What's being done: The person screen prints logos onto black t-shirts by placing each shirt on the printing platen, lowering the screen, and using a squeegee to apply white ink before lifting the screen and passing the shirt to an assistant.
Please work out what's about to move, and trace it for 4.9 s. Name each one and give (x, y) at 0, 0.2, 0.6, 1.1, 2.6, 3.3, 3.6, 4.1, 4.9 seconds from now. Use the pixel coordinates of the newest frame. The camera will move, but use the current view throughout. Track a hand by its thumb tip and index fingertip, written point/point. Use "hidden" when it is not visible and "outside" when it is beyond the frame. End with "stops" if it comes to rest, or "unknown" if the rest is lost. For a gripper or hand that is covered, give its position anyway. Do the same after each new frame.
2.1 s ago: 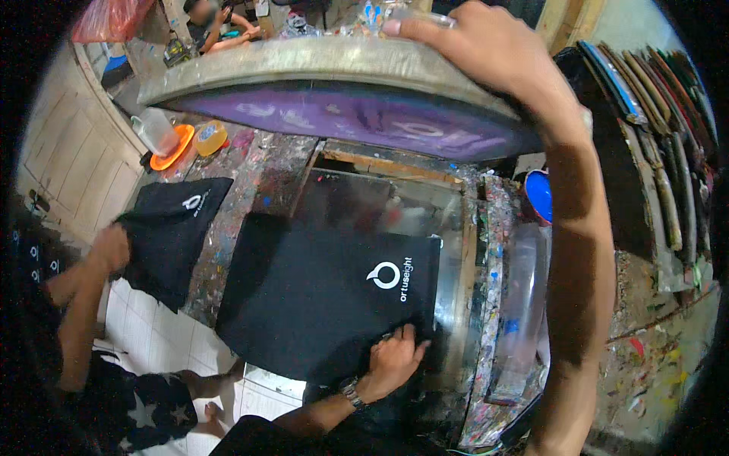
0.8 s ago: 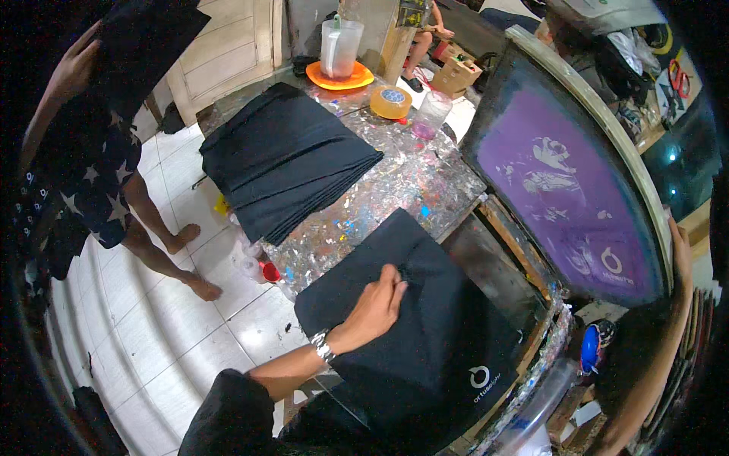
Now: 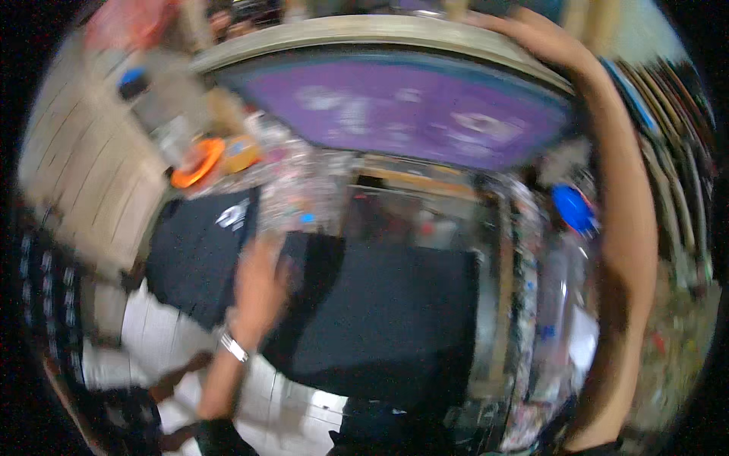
wooden printing screen with purple mesh: (393, 103) (381, 104) (388, 104) (374, 235) (369, 253) (371, 250) (375, 253) (386, 216) (376, 106)
small wooden squeegee: hidden hidden hidden (436, 306) (423, 302) (436, 249) (433, 337) (467, 228) (467, 228)
black fabric piece: (370, 317) (377, 312) (378, 311) (392, 372) (392, 372) (392, 372) (392, 372) (392, 372) (370, 314)
left hand: (288, 273)/(279, 246) (458, 331)/(454, 293) (465, 334)/(467, 299) (356, 332)/(348, 322) (340, 344)/(343, 348) (348, 346)/(346, 349) (353, 346)/(352, 349) (375, 312)/(358, 298) (451, 344)/(449, 339)
right hand: (478, 21)/(488, 31) (461, 12)/(481, 26) (451, 29)/(476, 27) (425, 315)/(441, 295) (417, 297)/(427, 288) (430, 263)/(438, 255) (426, 346)/(434, 336) (451, 250)/(501, 231) (465, 10)/(477, 12)

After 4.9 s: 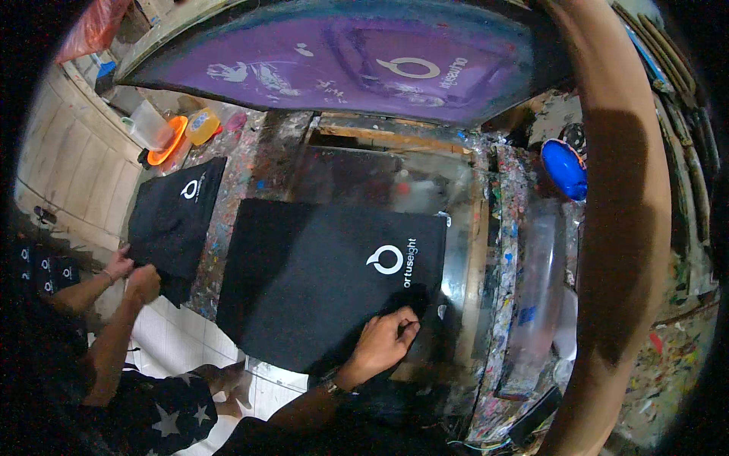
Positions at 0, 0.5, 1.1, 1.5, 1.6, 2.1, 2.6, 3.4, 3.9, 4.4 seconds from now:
wooden printing screen with purple mesh: (336, 59) (354, 51) (380, 48) (373, 37) (380, 38) (401, 36) (344, 46) (356, 136) (360, 209) (360, 209)
black fabric piece: (330, 283) (331, 289) (337, 306) (315, 312) (294, 311) (176, 202) (218, 191) stops
black fabric piece: hidden hidden (435, 246) (435, 246) (435, 246) (435, 246) (331, 281) (386, 370) stops
left hand: (416, 324)/(414, 319) (442, 360)/(457, 342) (361, 325)/(353, 318) (281, 281)/(277, 278) (271, 256)/(274, 252) (101, 195)/(100, 193) (374, 264)/(362, 226) (337, 262)/(320, 209) (297, 306)/(310, 306) (300, 305)/(313, 311)
right hand: outside outside outside outside outside outside outside (363, 90)/(441, 89) (527, 405)/(547, 419) (521, 406)/(537, 427)

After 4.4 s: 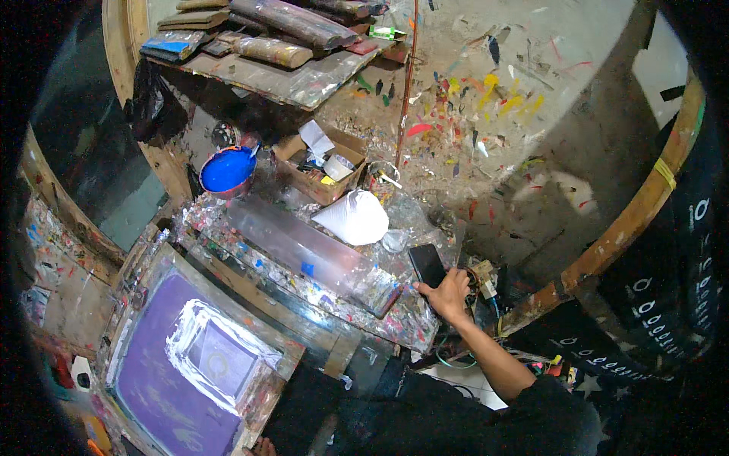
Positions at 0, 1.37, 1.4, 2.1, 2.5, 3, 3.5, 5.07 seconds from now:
wooden printing screen with purple mesh: (188, 363) (187, 368) (187, 370) (184, 374) (191, 372) (192, 380) (185, 376) (81, 250)
small wooden squeegee: (260, 385) (168, 344) (169, 346) (225, 398) (196, 357) (193, 338) (258, 384) hidden
black fabric piece: (302, 410) (302, 410) (302, 410) (302, 410) (302, 410) (302, 410) (302, 410) (167, 451)
left hand: (243, 450)/(257, 442) (243, 451)/(259, 447) (243, 450)/(260, 448) (249, 453)/(263, 448) (247, 451)/(261, 445) (255, 446)/(272, 443) (247, 447)/(262, 443) (102, 434)/(101, 424)
right hand: (417, 286)/(452, 270) (178, 346)/(176, 342) (179, 348)/(177, 343) (225, 387)/(222, 381) (200, 355)/(189, 354) (197, 343)/(194, 336) (260, 397)/(245, 382) (44, 149)/(69, 115)

